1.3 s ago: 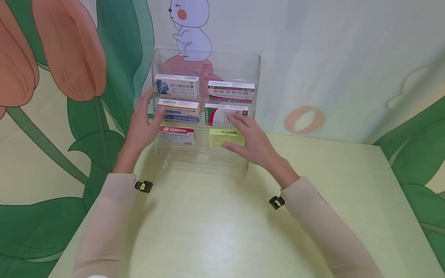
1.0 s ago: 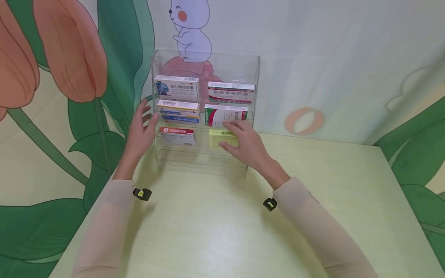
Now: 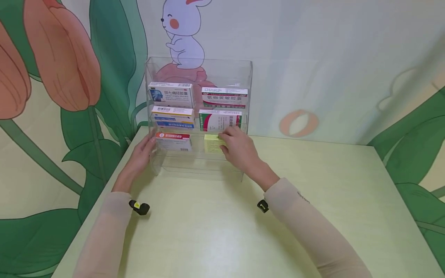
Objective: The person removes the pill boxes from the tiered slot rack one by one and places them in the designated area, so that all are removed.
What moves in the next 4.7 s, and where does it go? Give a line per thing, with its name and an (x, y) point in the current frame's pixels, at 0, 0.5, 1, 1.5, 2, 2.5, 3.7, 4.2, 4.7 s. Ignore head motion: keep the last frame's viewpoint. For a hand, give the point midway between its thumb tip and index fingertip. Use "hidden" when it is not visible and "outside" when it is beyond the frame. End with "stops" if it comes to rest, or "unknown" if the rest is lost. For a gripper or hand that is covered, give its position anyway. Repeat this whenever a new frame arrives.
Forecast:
yellow pill box: (218, 144) (217, 143) (219, 142) (240, 128) (271, 125) (275, 146) (271, 153) stops
right hand: (220, 142) (219, 141) (221, 139) (250, 128) (275, 125) (278, 143) (275, 149) (275, 150) (276, 139)

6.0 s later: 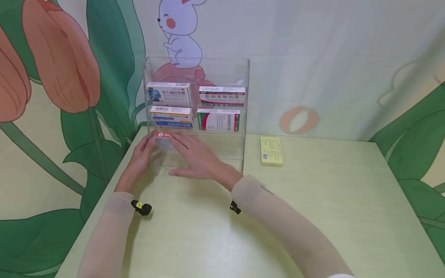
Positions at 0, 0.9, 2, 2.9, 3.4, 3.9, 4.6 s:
white pill box with red-orange edge: (166, 141) (171, 136) (188, 135) (251, 121) (288, 123) (299, 142) (295, 152)
right hand: (174, 152) (176, 144) (201, 136) (259, 121) (293, 120) (302, 139) (298, 149)

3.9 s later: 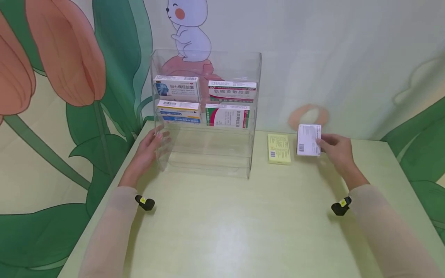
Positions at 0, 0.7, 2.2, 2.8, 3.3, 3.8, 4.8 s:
white pill box with red-orange edge: (309, 140) (303, 150) stops
right hand: (310, 137) (306, 146) (299, 126) (236, 111) (223, 118) (224, 116) (224, 112)

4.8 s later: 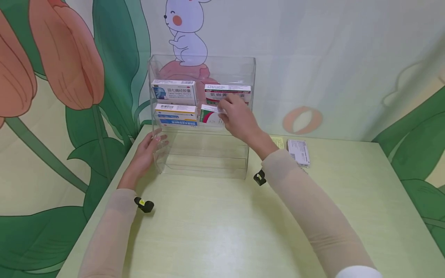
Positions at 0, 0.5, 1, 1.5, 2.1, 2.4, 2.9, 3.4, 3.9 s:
white pill box with green and magenta ends: (219, 115) (238, 95) (303, 99) (327, 135) (328, 152) (327, 153) (324, 155) stops
right hand: (220, 115) (248, 95) (307, 97) (328, 130) (328, 147) (328, 148) (325, 150) (324, 152) (311, 135)

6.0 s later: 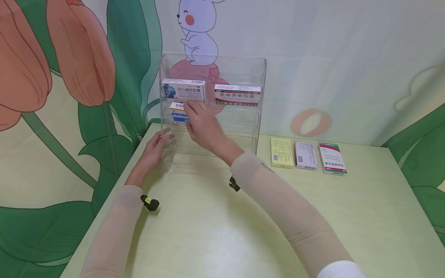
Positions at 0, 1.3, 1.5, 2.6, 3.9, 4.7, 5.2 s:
blue, white and orange pill box: (184, 114) (219, 110) (235, 111) (286, 171) (283, 184) stops
right hand: (187, 117) (232, 111) (247, 113) (291, 166) (287, 179) (278, 130) (243, 97)

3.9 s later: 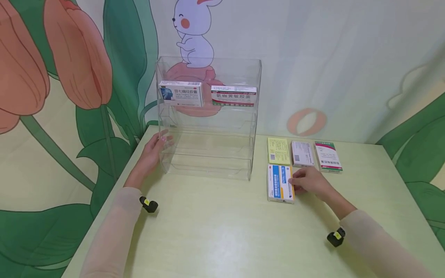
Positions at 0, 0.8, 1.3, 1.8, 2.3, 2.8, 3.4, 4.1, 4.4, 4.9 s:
white pill box with long green and red stripe: (234, 96) (234, 96) (234, 96) (232, 96) (231, 96) (229, 69) (299, 120) (314, 170) (312, 184) (310, 189)
right hand: (284, 178) (274, 130) (239, 98) (235, 95) (235, 95) (246, 76) (303, 124) (314, 170) (313, 181) (311, 187)

